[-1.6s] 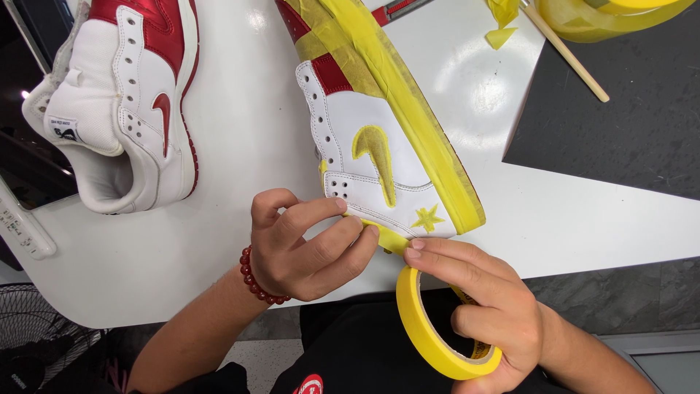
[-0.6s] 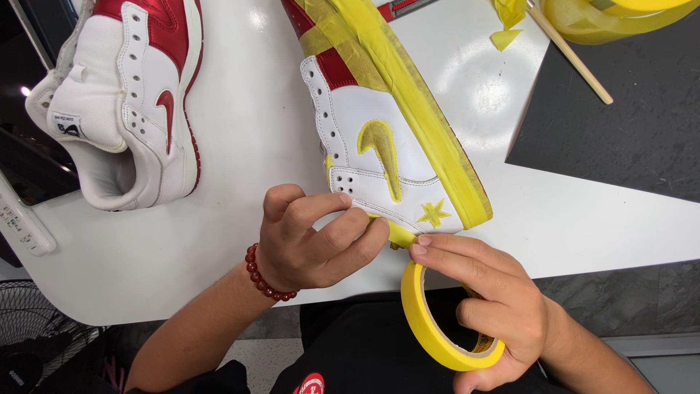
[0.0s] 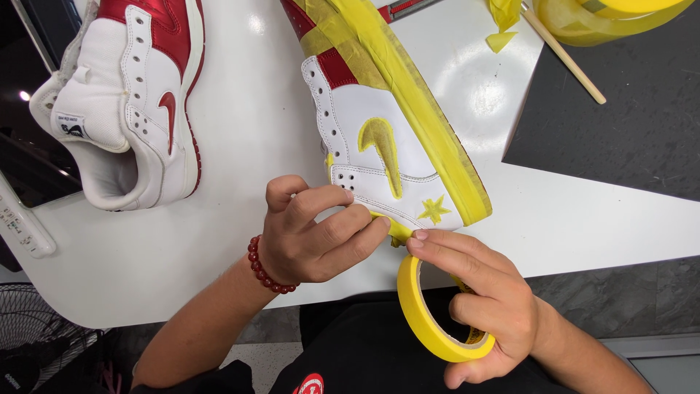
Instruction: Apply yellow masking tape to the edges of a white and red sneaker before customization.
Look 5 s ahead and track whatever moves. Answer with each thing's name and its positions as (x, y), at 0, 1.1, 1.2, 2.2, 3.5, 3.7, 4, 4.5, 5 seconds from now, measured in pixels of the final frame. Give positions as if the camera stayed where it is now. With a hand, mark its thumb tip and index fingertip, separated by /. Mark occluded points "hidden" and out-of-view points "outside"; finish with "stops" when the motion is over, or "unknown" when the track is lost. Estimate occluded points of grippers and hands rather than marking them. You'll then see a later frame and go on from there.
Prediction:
yellow masking tape roll: (445, 306) (436, 309) (436, 310) (427, 306) (436, 307) (433, 305) (431, 304) (442, 299) (459, 286)
white and red sneaker with yellow tape: (377, 115) (376, 113) (376, 113) (383, 111) (380, 113) (380, 113) (383, 111) (389, 105) (401, 100)
left hand: (381, 220)/(382, 224) (382, 220)/(384, 226) (382, 219)/(384, 225) (392, 218)/(393, 221) (399, 224)/(393, 226) (395, 220)/(396, 227) (390, 227)/(396, 229) (400, 217)/(405, 215) (398, 213)/(402, 202)
right hand: (455, 384)/(470, 317) (448, 392)/(449, 326) (452, 393)/(447, 326) (428, 385)/(438, 320) (437, 390)/(451, 326) (437, 386)/(449, 327) (433, 384)/(447, 321) (443, 382)/(456, 319) (466, 367)/(470, 302)

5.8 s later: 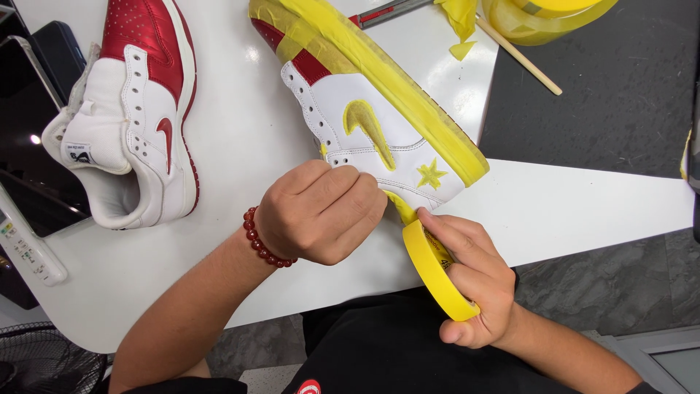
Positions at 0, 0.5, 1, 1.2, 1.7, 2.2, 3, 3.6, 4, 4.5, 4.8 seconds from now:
yellow masking tape roll: (440, 269) (442, 270) (431, 277) (425, 277) (436, 275) (433, 270) (429, 271) stops
left hand: (367, 185)/(366, 190) (390, 203)/(385, 211) (390, 197)/(389, 203) (390, 198)/(391, 201) (393, 200)/(389, 208) (394, 202)/(391, 210) (395, 203)/(401, 206) (400, 205)/(398, 208) (398, 206)/(398, 208) stops
right hand: (449, 337)/(440, 285) (452, 338)/(451, 286) (430, 353)/(443, 293) (416, 348)/(442, 293) (428, 348)/(450, 292) (428, 336)/(446, 287) stops

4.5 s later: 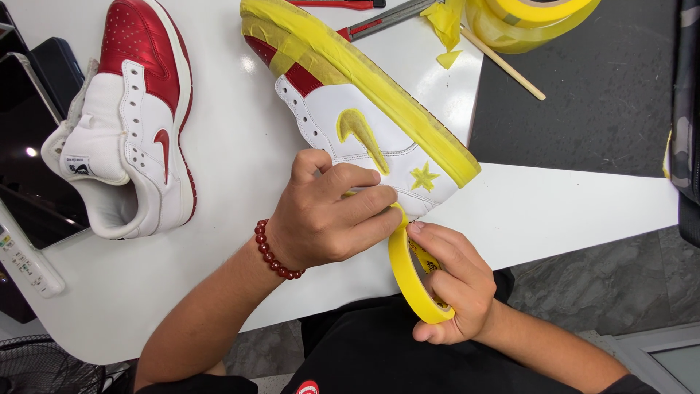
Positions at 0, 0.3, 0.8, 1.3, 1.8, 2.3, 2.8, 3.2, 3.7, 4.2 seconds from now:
yellow masking tape roll: (420, 273) (421, 272) (417, 274) (418, 274) (401, 279) (406, 274) (410, 272) (413, 272) stops
right hand: (415, 339)/(436, 288) (419, 336)/(433, 285) (417, 339)/(432, 288) (415, 334)/(435, 287) (377, 329)/(424, 292) (387, 332)/(427, 291) (395, 331)/(430, 289) (402, 331)/(431, 290) (409, 331)/(431, 287) (410, 330)/(432, 287)

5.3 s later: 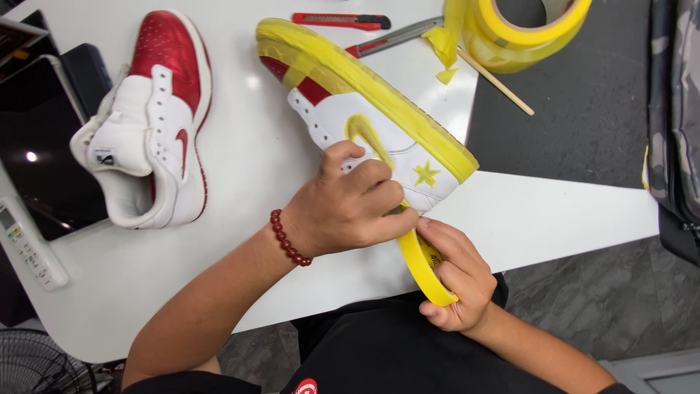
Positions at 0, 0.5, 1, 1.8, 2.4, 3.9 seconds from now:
yellow masking tape roll: (427, 264) (425, 269) (422, 263) (415, 257) (419, 254) (466, 223)
left hand: (402, 205)/(400, 215) (382, 231)/(381, 228) (396, 211)/(395, 201) (408, 205)/(406, 198) (408, 206)/(406, 196) (409, 199)/(405, 188)
right hand: (422, 314)/(437, 279) (425, 322)/(432, 276) (417, 311)/(426, 273) (406, 286)/(414, 261) (443, 226)/(432, 222) (503, 196)/(496, 197)

